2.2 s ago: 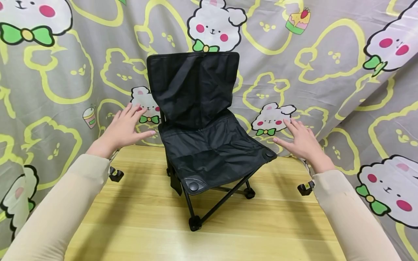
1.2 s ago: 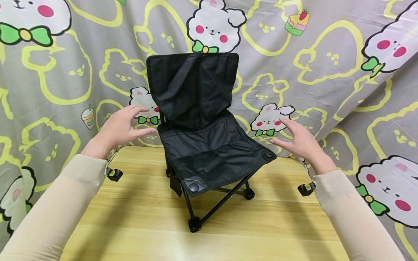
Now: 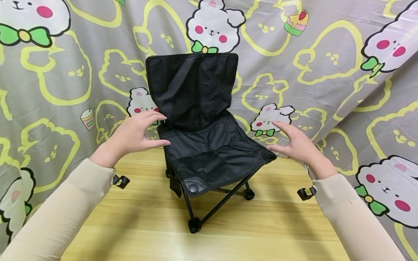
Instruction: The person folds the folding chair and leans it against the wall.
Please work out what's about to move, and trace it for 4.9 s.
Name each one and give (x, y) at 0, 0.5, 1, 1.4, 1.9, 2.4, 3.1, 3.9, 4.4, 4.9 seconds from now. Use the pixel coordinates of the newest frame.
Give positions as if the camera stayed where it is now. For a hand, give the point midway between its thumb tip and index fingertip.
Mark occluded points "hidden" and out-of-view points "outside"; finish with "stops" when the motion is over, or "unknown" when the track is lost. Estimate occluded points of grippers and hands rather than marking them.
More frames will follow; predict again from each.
left hand: (166, 132) (172, 138) (177, 145) (183, 151) (189, 160) (192, 173) (198, 186) (198, 193) (197, 194) (194, 190)
right hand: (272, 135) (268, 139) (267, 141) (268, 144) (267, 148) (265, 152) (263, 156) (263, 160) (263, 161) (265, 165)

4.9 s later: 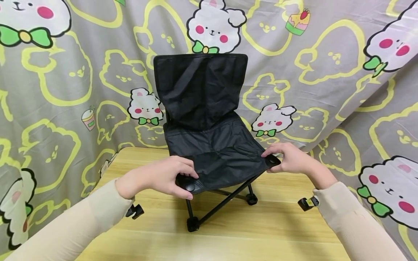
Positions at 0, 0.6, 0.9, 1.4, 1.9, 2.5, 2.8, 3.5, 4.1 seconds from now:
black folding camping chair: (208, 140) (214, 138) stops
left hand: (195, 191) (189, 181) (186, 177) (184, 174) (183, 177) (180, 176) (180, 176) (179, 176) (179, 173)

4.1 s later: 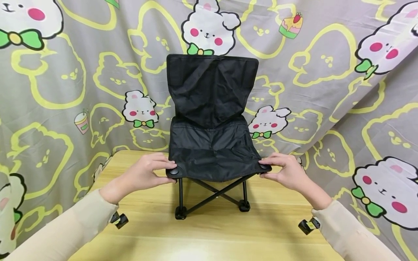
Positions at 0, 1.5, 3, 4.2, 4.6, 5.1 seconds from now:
left hand: (174, 176) (178, 164) (186, 154) (191, 151) (193, 151) (196, 150)
right hand: (261, 171) (253, 162) (246, 155) (242, 152) (241, 152) (238, 150)

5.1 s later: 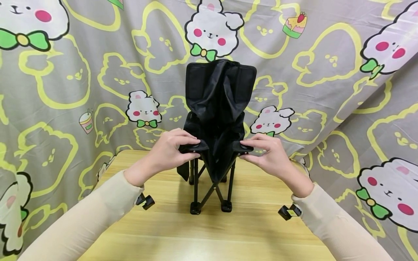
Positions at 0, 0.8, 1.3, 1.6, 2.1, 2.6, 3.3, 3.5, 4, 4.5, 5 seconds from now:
left hand: (199, 150) (211, 150) (213, 150) (213, 151) (214, 151) (213, 151) (211, 152) (208, 151) (201, 151) (193, 151) (188, 155)
right hand: (241, 150) (233, 151) (231, 152) (230, 152) (229, 152) (229, 152) (231, 153) (234, 151) (242, 151) (247, 153) (249, 156)

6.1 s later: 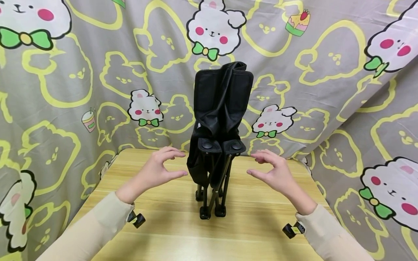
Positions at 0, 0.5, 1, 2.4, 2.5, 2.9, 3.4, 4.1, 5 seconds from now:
left hand: (186, 166) (186, 173) (187, 182) (193, 199) (193, 200) (195, 203) (198, 208) (201, 213) (201, 221)
right hand: (250, 165) (249, 171) (248, 178) (242, 192) (241, 193) (238, 197) (234, 203) (228, 212) (223, 220)

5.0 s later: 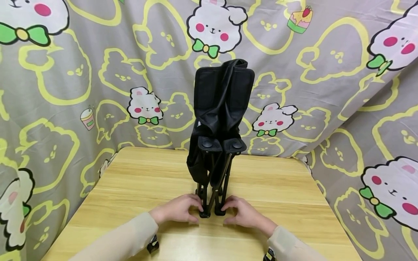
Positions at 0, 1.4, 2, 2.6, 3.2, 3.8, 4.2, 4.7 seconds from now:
black folding camping chair: (219, 137) (219, 137) (220, 135) (221, 132) (221, 129) (221, 124) (221, 122) (220, 118)
left hand: (201, 219) (203, 219) (204, 216) (207, 208) (208, 202) (208, 194) (207, 190) (207, 185)
right hand: (223, 219) (222, 217) (222, 214) (222, 208) (223, 202) (223, 195) (222, 190) (222, 185)

